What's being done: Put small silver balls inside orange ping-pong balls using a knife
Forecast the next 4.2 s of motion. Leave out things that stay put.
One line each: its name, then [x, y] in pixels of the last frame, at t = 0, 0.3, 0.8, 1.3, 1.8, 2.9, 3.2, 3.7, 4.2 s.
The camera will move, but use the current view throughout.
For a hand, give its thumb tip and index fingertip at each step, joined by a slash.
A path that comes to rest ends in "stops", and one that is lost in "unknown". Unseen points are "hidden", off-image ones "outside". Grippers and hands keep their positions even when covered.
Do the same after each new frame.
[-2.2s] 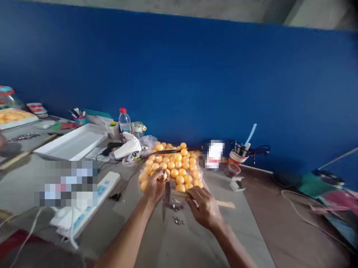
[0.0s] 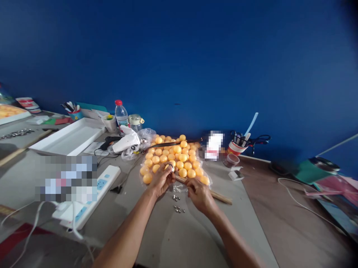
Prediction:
right hand: [190, 186]/[187, 189] [189, 180]/[189, 182] [183, 169]/[183, 167] [181, 170]/[181, 172] [181, 171]/[181, 172] [180, 172]/[180, 173] stops

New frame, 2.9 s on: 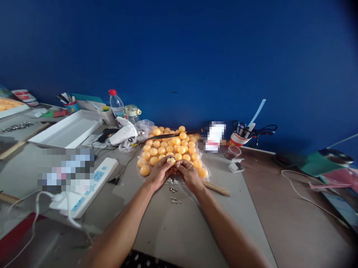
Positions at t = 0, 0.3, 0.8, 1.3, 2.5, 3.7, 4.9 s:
left hand: [174, 161]/[174, 157] [174, 161]/[174, 158] [174, 161]/[174, 158] [173, 162]/[174, 158] [174, 163]/[174, 159] [175, 164]/[175, 159] [166, 157]/[166, 152]
right hand: [176, 165]/[177, 165] [176, 164]/[176, 165] [175, 164]/[176, 166] [175, 165]/[175, 165] [176, 165]/[179, 167] [176, 166]/[179, 168] [180, 173]/[178, 170]

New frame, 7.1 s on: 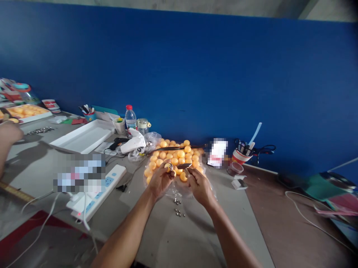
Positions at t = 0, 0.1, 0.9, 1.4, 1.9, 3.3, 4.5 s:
wooden-handled hammer with a pointed head: [200, 194] [200, 195] [196, 200] [194, 200] stops
left hand: [169, 167]/[170, 161] [172, 170]/[172, 163] [167, 162]/[169, 170] [164, 161]/[170, 170] stops
right hand: [188, 173]/[183, 173] [187, 175]/[185, 181] [191, 177]/[188, 170] [186, 179]/[182, 176] [185, 178]/[178, 172] [179, 181]/[177, 182] [180, 179]/[175, 176]

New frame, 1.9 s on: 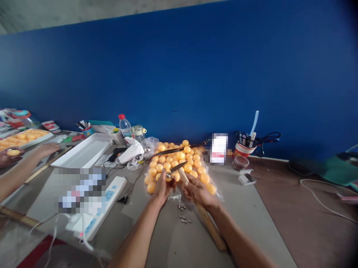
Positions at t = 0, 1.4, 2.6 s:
right hand: [184, 182]/[178, 176] [178, 187]/[177, 188] [179, 184]/[175, 181]

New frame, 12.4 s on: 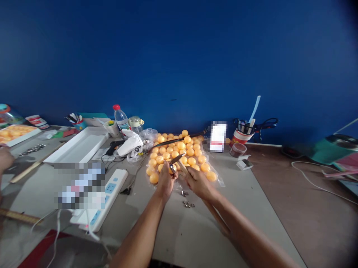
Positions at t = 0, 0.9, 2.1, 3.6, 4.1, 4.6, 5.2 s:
orange ball with a silver fitting: [172, 168] [172, 168] [173, 169] hidden [173, 167] [169, 168] [164, 168]
left hand: [168, 160]/[172, 166] [167, 160]/[174, 168] [180, 170]/[176, 162] unknown

